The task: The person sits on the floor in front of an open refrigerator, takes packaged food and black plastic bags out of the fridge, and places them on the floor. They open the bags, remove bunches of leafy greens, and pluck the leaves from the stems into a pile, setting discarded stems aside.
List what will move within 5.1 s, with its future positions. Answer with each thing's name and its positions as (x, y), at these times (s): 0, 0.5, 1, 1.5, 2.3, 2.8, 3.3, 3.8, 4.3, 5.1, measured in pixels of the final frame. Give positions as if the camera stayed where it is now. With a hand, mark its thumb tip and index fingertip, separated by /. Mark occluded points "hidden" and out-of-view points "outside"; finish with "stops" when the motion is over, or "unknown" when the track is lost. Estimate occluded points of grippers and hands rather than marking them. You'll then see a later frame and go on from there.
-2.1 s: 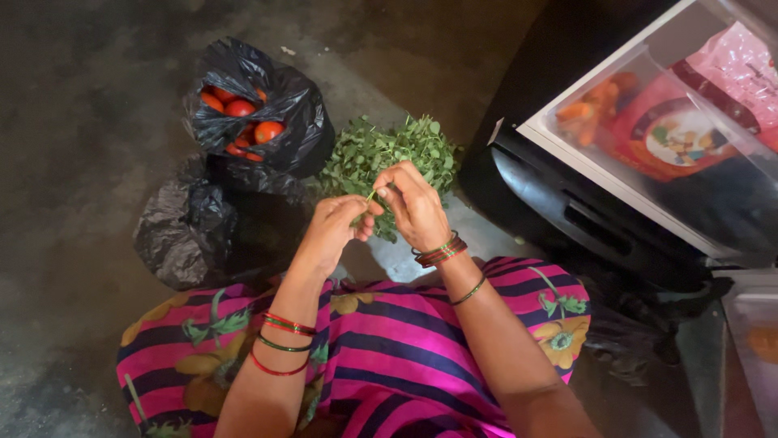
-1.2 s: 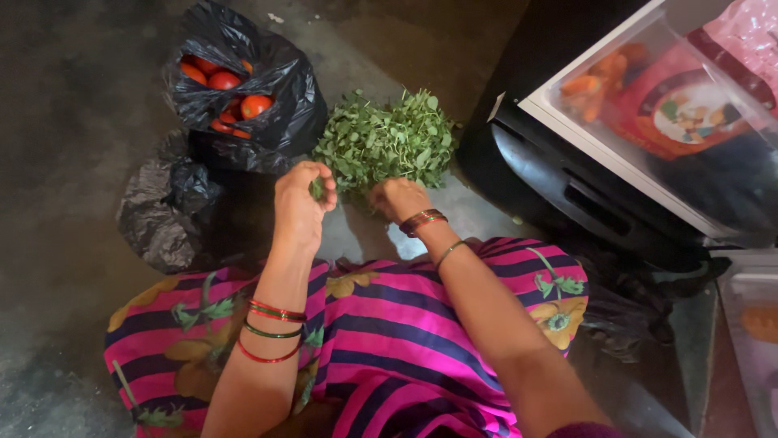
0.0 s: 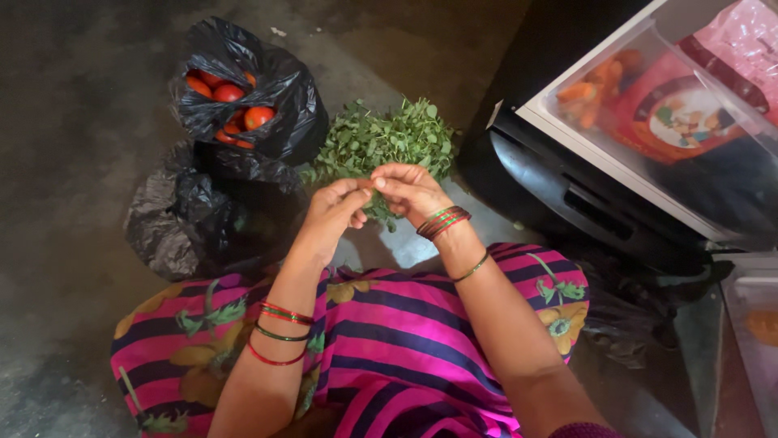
left hand: (366, 192)/(373, 187) (367, 193)/(373, 196) (364, 189)/(369, 194) (312, 169)/(324, 181) (311, 172)/(325, 181) (328, 172)/(338, 166) (353, 187)/(360, 183) (365, 196)/(365, 199) (363, 197)/(362, 203) (364, 201)/(373, 203)
right hand: (380, 181)/(376, 180) (375, 185)/(371, 183) (372, 183)/(370, 184) (372, 211)/(368, 204) (386, 188)/(390, 187) (379, 190)/(374, 186) (378, 185)/(374, 183) (367, 195)/(361, 184) (364, 194)/(366, 194) (371, 176)/(369, 177)

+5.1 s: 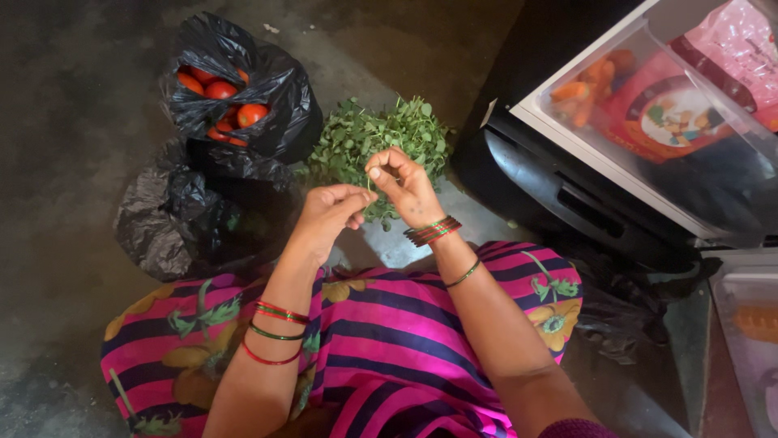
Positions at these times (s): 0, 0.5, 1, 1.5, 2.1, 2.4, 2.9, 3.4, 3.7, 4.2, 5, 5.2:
handful of green leaves: hidden (351, 208) (326, 199) (323, 200) (343, 207) (343, 207) (343, 207) (343, 207) (340, 206) (335, 203) stops
left hand: (365, 197)/(374, 199) (352, 188)/(355, 196) (322, 188)/(333, 185) (318, 179)/(330, 187) (348, 184)/(358, 183) (357, 189)/(362, 189) (358, 192)/(362, 193) (348, 187)/(359, 189) (358, 191)/(363, 194) (331, 187)/(341, 188) stops
right hand: (372, 172)/(370, 173) (372, 176)/(370, 178) (378, 232)/(368, 228) (387, 208)/(388, 203) (370, 179)/(367, 178) (366, 182)/(363, 181) (364, 181)/(362, 182) (366, 179)/(363, 176) (364, 181)/(363, 178) (367, 203)/(367, 201) (367, 215)/(370, 212) (374, 209)/(374, 208)

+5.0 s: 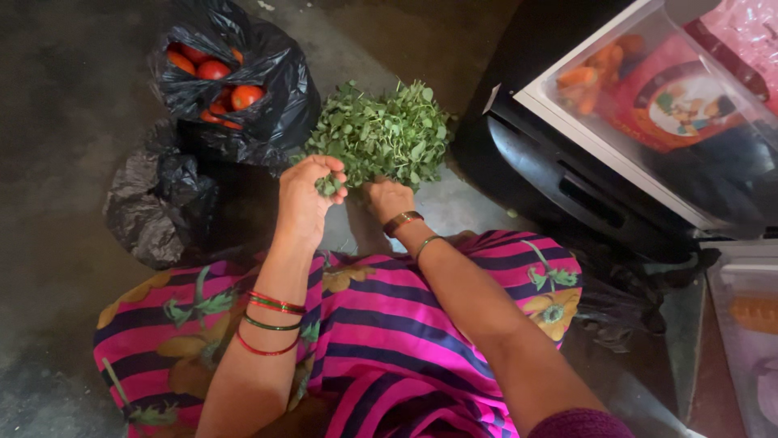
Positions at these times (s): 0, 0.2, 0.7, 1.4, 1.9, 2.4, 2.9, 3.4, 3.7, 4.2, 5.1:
crumpled black plastic bag: (176, 196) (176, 196) (176, 196) (176, 196) (176, 196) (176, 196) (176, 196) (176, 196) (176, 196) (193, 172) (180, 168)
handful of green leaves: (327, 185) (327, 187) (324, 186) (343, 187) (345, 183) (336, 178) (335, 177) (333, 180) (314, 162) (239, 164) hidden
left hand: (322, 167)/(335, 168) (323, 169)/(336, 168) (323, 165)/(335, 162) (345, 163)/(356, 167) (359, 166)/(363, 162) (355, 166)/(358, 167) (358, 167)/(359, 171) (359, 172)/(357, 178) (326, 157)/(327, 159) (244, 165)/(236, 154) (273, 139)/(258, 138)
right hand: (366, 200)/(369, 196) (373, 194)/(374, 193) (384, 169)/(385, 167) (379, 173)/(374, 165) (368, 177)/(368, 160) (373, 172)/(373, 156) (368, 170)/(366, 165) (368, 176)/(368, 176) (373, 196)/(369, 191) (378, 229)/(376, 223) (349, 207)/(353, 195)

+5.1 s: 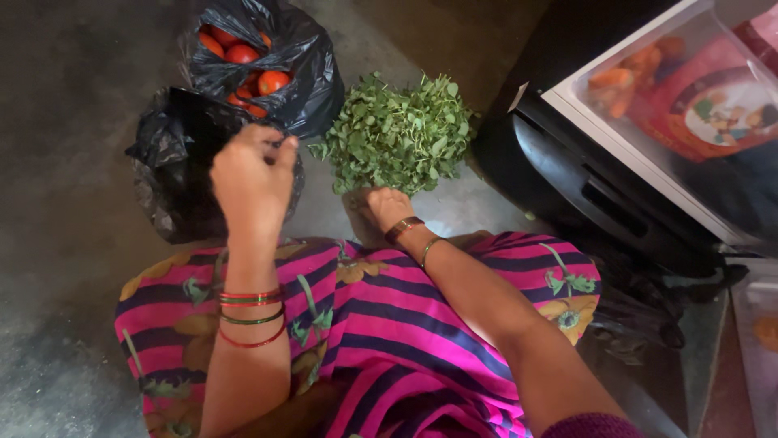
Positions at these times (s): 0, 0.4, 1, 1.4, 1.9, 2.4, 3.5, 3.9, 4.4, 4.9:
left hand: (293, 140)/(278, 139) (334, 153)/(331, 145) (353, 163)/(360, 163) (361, 169)/(368, 174) (364, 179)/(366, 184) (300, 164)/(303, 160) (330, 162)/(330, 154) (364, 171)/(372, 168) (370, 177)/(372, 180) (361, 175)/(373, 172)
right hand: (363, 209)/(367, 198) (365, 181)/(365, 177) (374, 168)/(373, 159) (372, 175)/(368, 160) (371, 178)/(369, 169) (378, 200)/(381, 198) (375, 167)/(373, 161) (378, 165)/(369, 161) (378, 168)/(368, 171) (380, 164)/(371, 167)

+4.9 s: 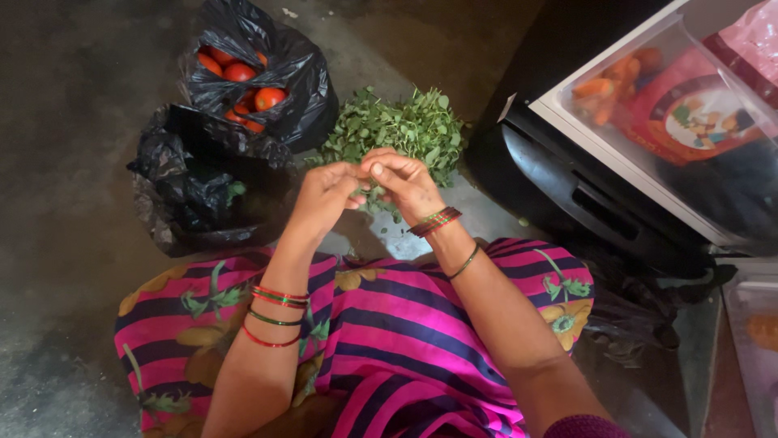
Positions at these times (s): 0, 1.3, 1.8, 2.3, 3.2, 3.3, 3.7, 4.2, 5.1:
left hand: (356, 180)/(368, 177) (359, 174)/(366, 191) (359, 176)/(360, 199) (247, 157)/(230, 140) (238, 151)/(237, 148) (230, 156)/(224, 140) (228, 153)/(218, 136) (356, 177)/(356, 163) (329, 162)/(338, 155)
right hand: (374, 168)/(367, 172) (368, 174)/(363, 166) (373, 170)/(370, 177) (392, 232)/(398, 221) (376, 193)/(377, 191) (380, 187)/(380, 183) (385, 165)/(385, 157) (377, 167)/(372, 159) (390, 158)/(384, 156)

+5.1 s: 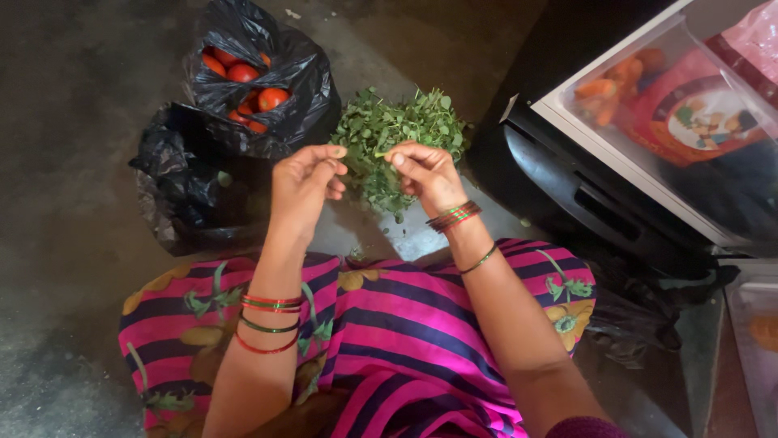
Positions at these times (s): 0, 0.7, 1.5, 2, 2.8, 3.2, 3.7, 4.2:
small cluster of green leaves: hidden (376, 185) (323, 173) (326, 179) (349, 187) (257, 169) hidden hidden
left hand: (333, 162)/(343, 155) (365, 172)/(374, 176) (312, 149)/(327, 152) (318, 155)/(331, 158) (337, 163)/(356, 166) (234, 154)/(244, 151) (243, 151)/(213, 156) (347, 165)/(357, 155)
right hand: (394, 159)/(388, 157) (394, 159)/(386, 154) (380, 206)/(382, 200) (382, 191)/(382, 190) (389, 156)/(387, 157) (407, 175)/(406, 173) (422, 194)/(420, 195) (400, 179)/(400, 177)

